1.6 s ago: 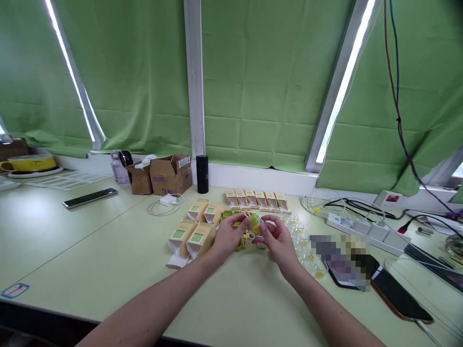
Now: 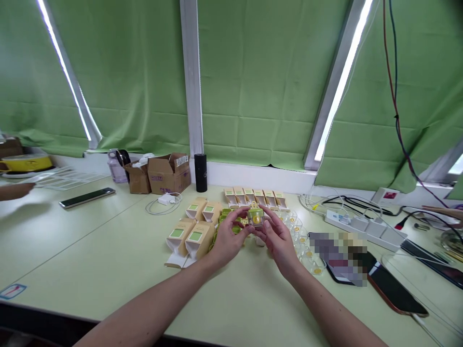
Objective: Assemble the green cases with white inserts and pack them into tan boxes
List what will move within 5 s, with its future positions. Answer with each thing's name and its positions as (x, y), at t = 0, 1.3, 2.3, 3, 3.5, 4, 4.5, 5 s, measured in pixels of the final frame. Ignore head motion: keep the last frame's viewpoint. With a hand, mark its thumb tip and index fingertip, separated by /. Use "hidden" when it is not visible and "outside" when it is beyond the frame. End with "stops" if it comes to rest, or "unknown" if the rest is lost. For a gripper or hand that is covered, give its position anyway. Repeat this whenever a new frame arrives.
green-lidded clear case: (255, 217) (256, 216) (261, 216) (253, 222) (259, 253) (259, 257) stops
left hand: (253, 225)/(250, 209) (252, 227)/(248, 207) (251, 221)/(249, 209) (254, 231)/(252, 216) (260, 265)/(258, 252) (259, 250)/(256, 232) (227, 208)/(230, 201) unknown
right hand: (265, 220)/(261, 208) (268, 219)/(261, 217) (266, 223)/(270, 212) (272, 236)/(277, 213) (274, 232)/(280, 211) (272, 231)/(278, 212) (266, 221)/(267, 216) (266, 221)/(266, 217)

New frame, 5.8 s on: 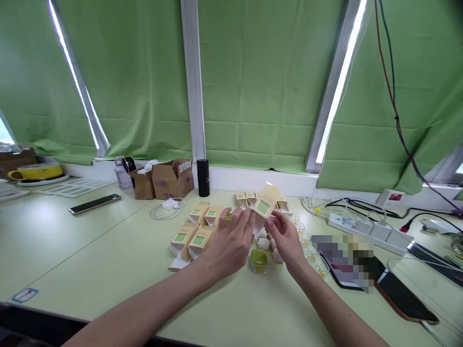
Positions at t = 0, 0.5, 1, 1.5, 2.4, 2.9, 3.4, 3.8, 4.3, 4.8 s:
tan box with green label: (266, 201) (272, 208) (257, 226) (248, 227) (245, 217) (248, 217) (251, 218) stops
left hand: (249, 234)/(259, 214) (255, 223)/(256, 201) (241, 227)/(247, 228) (249, 239)/(243, 224) (244, 214)/(238, 206) (242, 216)/(241, 208) (250, 231)/(252, 216) (248, 225)/(248, 213) (249, 227)/(251, 217) (250, 228)/(252, 219)
right hand: (267, 218)/(269, 213) (266, 225)/(272, 207) (270, 231)/(271, 215) (269, 229)/(276, 210) (260, 233)/(261, 212) (264, 230)/(260, 214) (265, 228)/(261, 213) (264, 229)/(260, 214) stops

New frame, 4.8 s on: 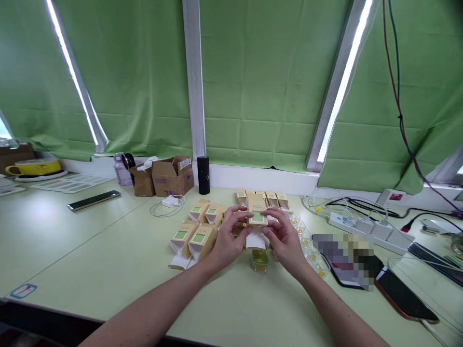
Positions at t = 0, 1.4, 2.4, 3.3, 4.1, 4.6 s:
tan box with green label: (257, 215) (256, 214) (254, 213) (253, 212) (250, 208) (243, 208)
left hand: (251, 226)/(254, 218) (253, 232)/(250, 212) (253, 228)/(248, 217) (251, 225)/(248, 216) (248, 221)/(245, 205) (246, 215)/(236, 201)
right hand: (264, 227)/(262, 216) (266, 228)/(261, 215) (260, 231)/(259, 218) (262, 228)/(258, 217) (261, 237)/(265, 209) (265, 234)/(260, 222)

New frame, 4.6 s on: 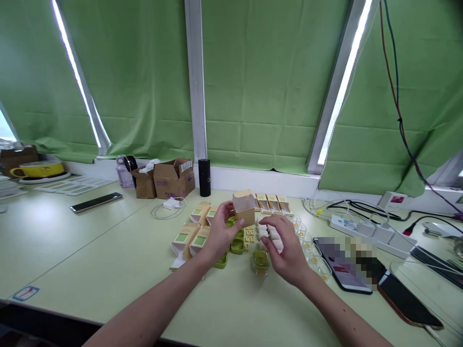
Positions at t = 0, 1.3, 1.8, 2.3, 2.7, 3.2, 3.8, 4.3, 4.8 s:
green-lidded clear case: (260, 261) (272, 248) (280, 231) (265, 242) (265, 244) (261, 252) (257, 257) (257, 258) (257, 261)
tan box with green label: (245, 210) (250, 258) (248, 256) (254, 266) (257, 270) stops
left hand: (247, 218)/(237, 204) (244, 261)/(246, 236) (245, 249)/(251, 252) (253, 244)/(260, 238) (249, 248)/(260, 233) (245, 251)/(258, 231) stops
right hand: (266, 237)/(261, 225) (275, 253)/(274, 241) (285, 234)/(288, 227) (273, 248)/(272, 233) (271, 251)/(269, 235) (267, 260)/(266, 249) (265, 263)/(262, 258) (266, 253)/(262, 257) (262, 254)/(259, 261)

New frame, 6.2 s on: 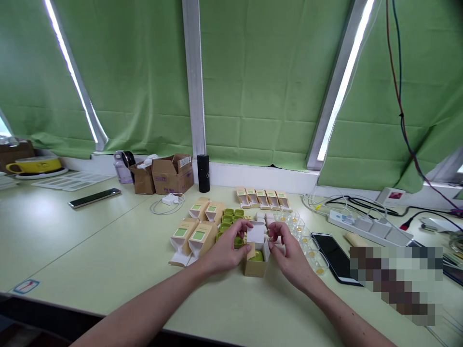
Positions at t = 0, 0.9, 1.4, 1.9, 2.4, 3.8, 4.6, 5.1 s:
left hand: (251, 247)/(252, 230) (250, 247)/(251, 232) (250, 245)/(252, 231) (251, 244)/(249, 230) (252, 246)/(249, 231) (247, 255)/(248, 255) (247, 261)/(249, 265) (244, 246)/(250, 248)
right hand: (271, 240)/(269, 232) (263, 247)/(267, 227) (263, 247)/(266, 226) (263, 247)/(267, 226) (263, 247)/(266, 227) (269, 257)/(270, 258) (269, 263)/(268, 263) (271, 266)/(270, 260)

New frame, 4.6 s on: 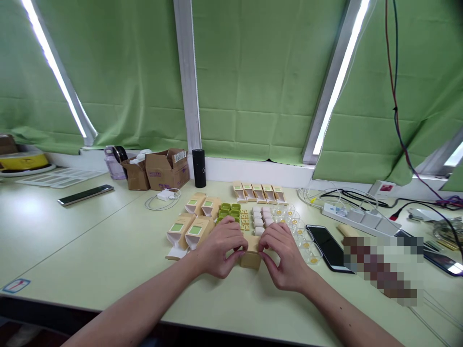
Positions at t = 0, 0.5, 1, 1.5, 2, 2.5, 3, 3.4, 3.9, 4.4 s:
tan box with green label: (251, 254) (251, 253) (251, 252) (252, 252) (254, 248) (255, 247) (251, 213) (229, 178) (224, 189) hidden
left hand: (243, 254)/(245, 258) (240, 240)/(246, 241) (236, 243)/(240, 247) (236, 240)/(245, 238) (240, 241)/(238, 248) (255, 256)/(260, 228) (252, 219)/(259, 201) (230, 180)/(234, 169) (230, 188)/(228, 182) (230, 196)/(229, 190)
right hand: (264, 255)/(264, 256) (266, 258)/(265, 252) (272, 244)/(269, 239) (268, 255)/(265, 244) (271, 233)/(269, 229) (276, 229)/(274, 223) (276, 230)/(274, 221) (275, 232)/(271, 222) (273, 233)/(269, 223) (272, 234)/(268, 223)

